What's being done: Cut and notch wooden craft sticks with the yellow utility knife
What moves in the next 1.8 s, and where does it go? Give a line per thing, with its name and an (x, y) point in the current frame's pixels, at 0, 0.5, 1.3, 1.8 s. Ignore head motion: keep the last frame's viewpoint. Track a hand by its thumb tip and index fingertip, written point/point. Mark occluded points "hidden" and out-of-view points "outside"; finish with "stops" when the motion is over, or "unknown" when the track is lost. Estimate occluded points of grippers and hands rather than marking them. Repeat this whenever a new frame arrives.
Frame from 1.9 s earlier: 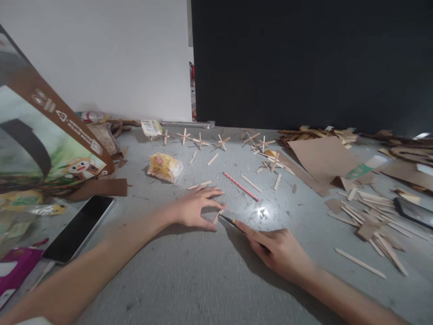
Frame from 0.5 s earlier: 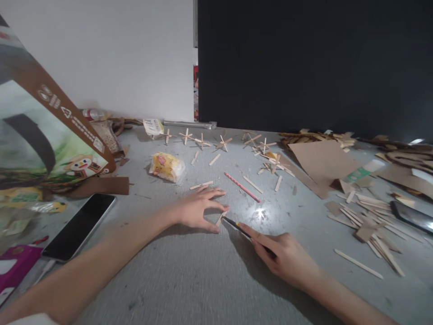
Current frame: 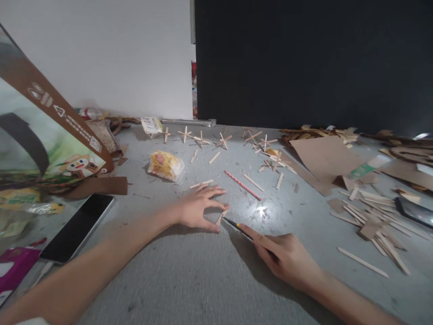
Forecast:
yellow and black utility knife: (248, 236) (249, 235) (248, 233) (259, 225)
right hand: (257, 242)/(240, 226) (257, 242)/(239, 225) (253, 233)/(232, 220) (263, 232)/(242, 214)

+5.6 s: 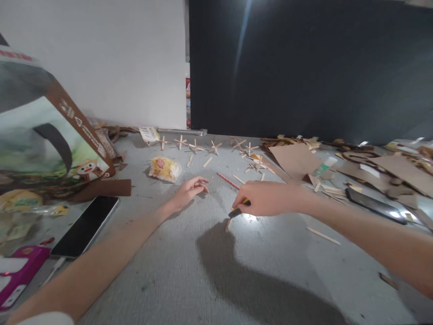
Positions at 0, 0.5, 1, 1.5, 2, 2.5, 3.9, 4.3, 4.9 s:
yellow and black utility knife: hidden (244, 201) (248, 219) (253, 234) (253, 226) (255, 229) (227, 191) stops
short wooden craft stick: hidden (227, 216) (226, 219) (226, 220) (227, 217) (227, 218) (209, 181) stops
left hand: (205, 186)/(209, 184) (205, 188)/(209, 184) (224, 225)/(229, 206) (229, 238)/(235, 216) (229, 237)/(236, 212) (228, 237)/(235, 210) (214, 188)/(209, 199) (213, 186)/(212, 194) (212, 185)/(212, 193)

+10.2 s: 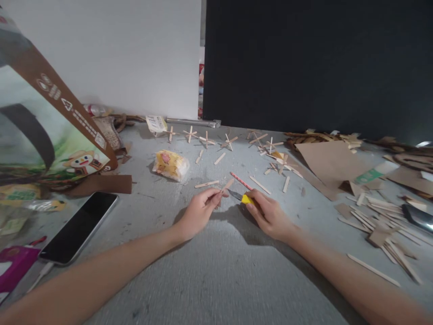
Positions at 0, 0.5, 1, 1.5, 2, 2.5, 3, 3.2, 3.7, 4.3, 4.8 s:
short wooden craft stick: (227, 187) (224, 185) (227, 190) (227, 187) (227, 190) (227, 192) (229, 194) stops
left hand: (224, 192)/(226, 199) (224, 194)/(227, 193) (226, 192)/(226, 197) (226, 193)/(222, 203) (228, 196)/(220, 210) (232, 203)/(227, 215) (237, 205)/(228, 215) (238, 207)/(229, 214) (237, 206)/(227, 218) (237, 207)/(224, 219) (231, 207)/(222, 218)
right hand: (247, 204)/(243, 203) (245, 205)/(239, 197) (242, 207)/(233, 198) (243, 206)/(230, 192) (241, 206)/(231, 195) (238, 203)/(241, 207) (239, 201)/(242, 206) (241, 200)/(243, 206) stops

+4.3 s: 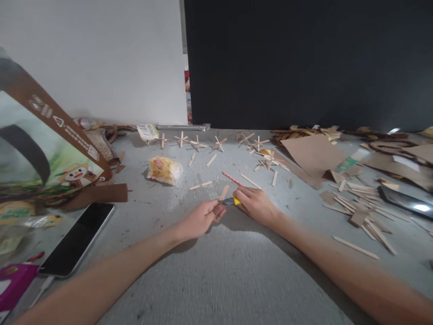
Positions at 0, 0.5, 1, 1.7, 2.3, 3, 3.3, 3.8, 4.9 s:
left hand: (229, 204)/(219, 217) (224, 205)/(217, 217) (226, 208)/(216, 218) (223, 212)/(217, 220) (226, 204)/(217, 219) (226, 205)/(216, 221) (228, 207)/(220, 225) (225, 205)/(218, 222) (228, 207)/(220, 225)

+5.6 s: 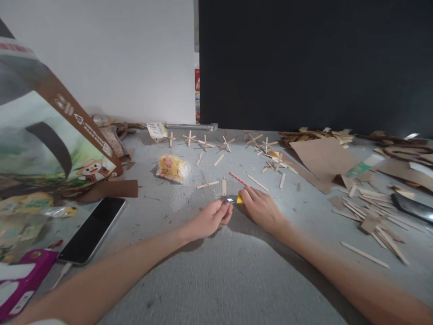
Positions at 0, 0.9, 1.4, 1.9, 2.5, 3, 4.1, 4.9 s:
yellow and black utility knife: (239, 200) (238, 198) (249, 190) (245, 197) (249, 194) (245, 193) (243, 197) (242, 204)
short wooden craft stick: (225, 190) (224, 188) (218, 187) (228, 194) (223, 187) (222, 186) (229, 210) (226, 203)
left hand: (233, 201)/(228, 215) (230, 199)/(226, 212) (227, 193)/(222, 208) (234, 206)/(235, 216) (229, 196)/(223, 211) (229, 197)/(226, 207) (226, 208)/(230, 210) (226, 211)/(231, 198)
right hand: (243, 196)/(241, 204) (244, 195)/(240, 198) (239, 193)/(245, 204) (232, 199)/(232, 208) (236, 195)/(242, 204) (239, 196)/(238, 194) (236, 201)/(239, 201) (237, 206)/(241, 208)

